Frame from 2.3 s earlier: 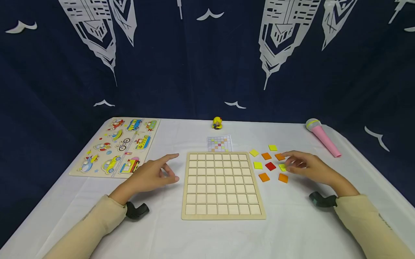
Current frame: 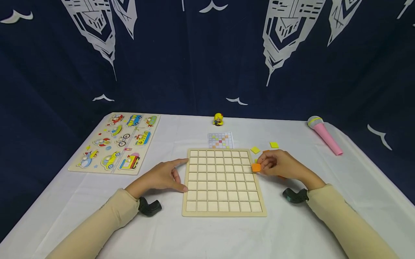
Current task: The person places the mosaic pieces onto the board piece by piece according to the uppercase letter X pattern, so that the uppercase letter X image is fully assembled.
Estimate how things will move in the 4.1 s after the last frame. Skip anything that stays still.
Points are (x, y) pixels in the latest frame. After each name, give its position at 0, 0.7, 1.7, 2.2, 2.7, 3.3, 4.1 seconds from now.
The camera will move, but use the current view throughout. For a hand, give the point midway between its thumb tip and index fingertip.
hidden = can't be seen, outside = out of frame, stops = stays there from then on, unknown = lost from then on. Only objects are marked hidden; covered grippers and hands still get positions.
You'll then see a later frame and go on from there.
orange square mosaic tile: (257, 168) (237, 161) (215, 156) (207, 158) (203, 160) stops
right hand: (264, 170) (245, 162) (222, 158) (214, 159) (210, 161) (214, 163) (242, 160)

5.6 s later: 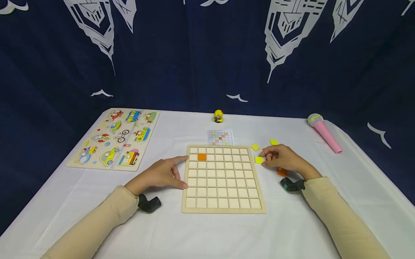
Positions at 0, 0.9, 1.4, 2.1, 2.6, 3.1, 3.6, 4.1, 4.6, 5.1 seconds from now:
yellow square mosaic tile: (259, 160) (257, 157) (249, 156) (239, 156) stops
right hand: (266, 161) (264, 159) (256, 158) (246, 157) (244, 159) (247, 158) (260, 156) (274, 161) (285, 169) (287, 171)

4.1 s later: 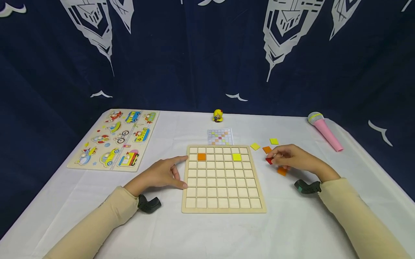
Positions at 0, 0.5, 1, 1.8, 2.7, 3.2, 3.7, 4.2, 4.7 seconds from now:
orange square mosaic tile: (282, 170) (282, 170) (282, 170) (276, 171) (259, 169) (247, 165) (233, 160) (222, 159) (214, 162)
right hand: (274, 160) (285, 169) (287, 170) (284, 172) (267, 172) (254, 167) (240, 162) (230, 161) (221, 164)

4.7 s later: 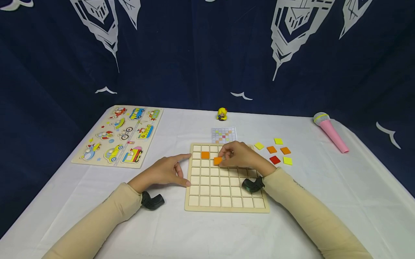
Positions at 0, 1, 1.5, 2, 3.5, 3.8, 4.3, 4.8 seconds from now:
right hand: (225, 163) (224, 163) (243, 153) (266, 150) (295, 157) (295, 161) (293, 162) (291, 159)

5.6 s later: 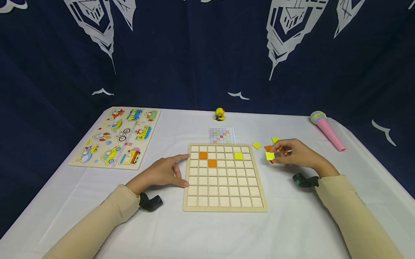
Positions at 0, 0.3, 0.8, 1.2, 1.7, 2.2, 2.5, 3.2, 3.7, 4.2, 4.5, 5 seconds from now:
yellow square mosaic tile: (270, 156) (264, 157) (252, 160) (243, 159) (236, 160) (231, 163) stops
right hand: (277, 158) (270, 159) (259, 162) (250, 161) (242, 162) (237, 165) (236, 165) (254, 156) (272, 153) (279, 156) (279, 158) (279, 161)

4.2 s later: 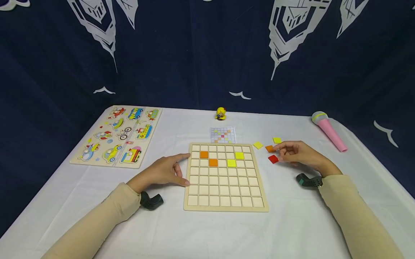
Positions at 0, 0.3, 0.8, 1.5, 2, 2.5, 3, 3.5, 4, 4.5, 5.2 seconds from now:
red square mosaic tile: (274, 159) (274, 159) (273, 160) (265, 161) (254, 164) (244, 165) (231, 166) (224, 170) stops
right hand: (281, 156) (280, 159) (280, 161) (271, 163) (262, 166) (251, 167) (239, 168) (232, 172) (231, 173) (237, 164) (257, 144)

